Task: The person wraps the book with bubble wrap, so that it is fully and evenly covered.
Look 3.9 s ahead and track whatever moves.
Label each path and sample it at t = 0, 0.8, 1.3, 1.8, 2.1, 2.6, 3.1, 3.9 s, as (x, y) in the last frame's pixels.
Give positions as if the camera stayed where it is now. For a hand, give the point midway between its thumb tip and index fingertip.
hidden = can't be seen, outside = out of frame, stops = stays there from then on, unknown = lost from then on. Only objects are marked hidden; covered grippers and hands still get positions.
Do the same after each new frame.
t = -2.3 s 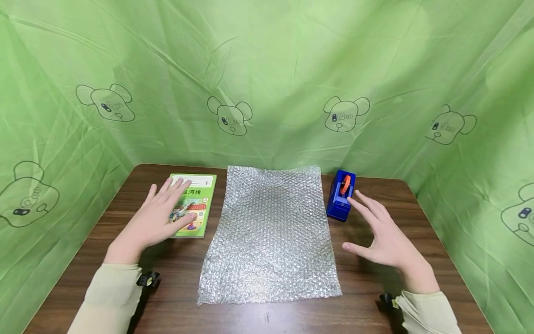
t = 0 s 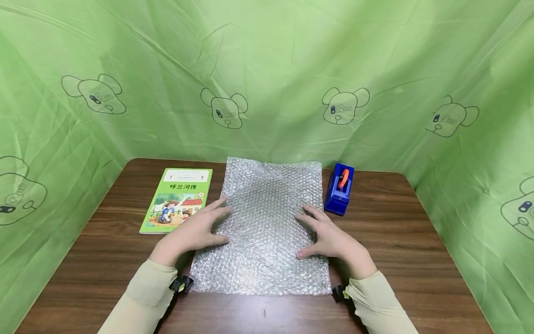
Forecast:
right hand: (296, 237) (288, 236) stops

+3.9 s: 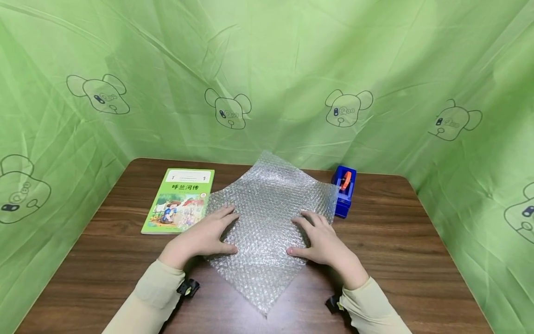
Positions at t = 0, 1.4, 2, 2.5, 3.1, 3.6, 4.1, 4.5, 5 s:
left hand: (235, 233) (234, 234) (234, 234) (232, 232) (178, 188) (160, 193) (160, 200) stops

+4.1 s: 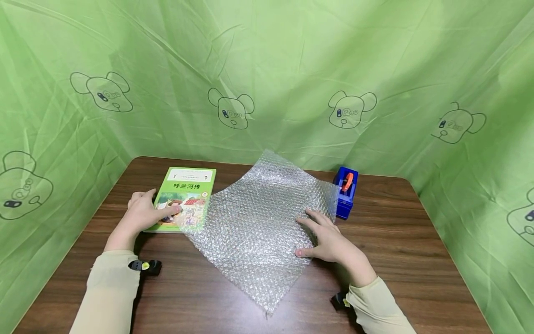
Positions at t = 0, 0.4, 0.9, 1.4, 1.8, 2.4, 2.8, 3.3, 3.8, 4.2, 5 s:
green illustrated book: (181, 199) (181, 199) (180, 199) (179, 195) (173, 192) (153, 178) (167, 174) (214, 186) (236, 195) (253, 207) (269, 216)
left hand: (162, 199) (164, 203) (161, 201) (156, 190) (148, 187) (125, 177) (139, 173) (188, 182) (213, 190) (232, 200) (247, 211)

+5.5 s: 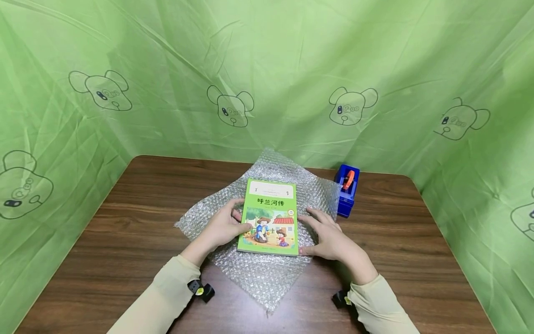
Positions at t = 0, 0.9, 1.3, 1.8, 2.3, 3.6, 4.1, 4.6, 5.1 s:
left hand: (246, 213) (245, 214) (245, 217) (245, 218) (246, 220) (248, 218) (247, 222) (254, 241) (255, 274)

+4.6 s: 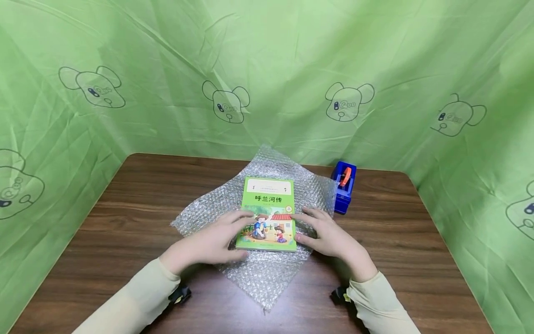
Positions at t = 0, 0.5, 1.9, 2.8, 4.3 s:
left hand: (250, 239) (252, 273) (255, 236) (256, 227) (259, 229)

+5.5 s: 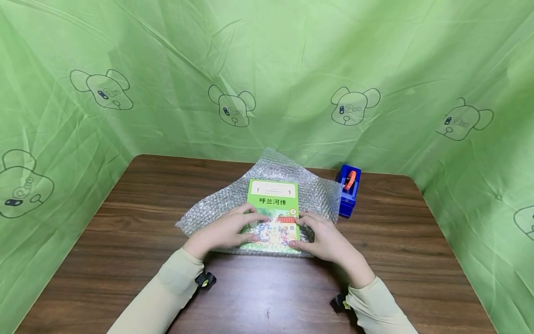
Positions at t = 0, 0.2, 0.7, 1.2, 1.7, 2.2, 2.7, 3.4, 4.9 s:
left hand: (262, 231) (262, 231) (260, 229) (254, 188) (248, 163) (252, 163) (266, 167) (271, 196) (267, 223)

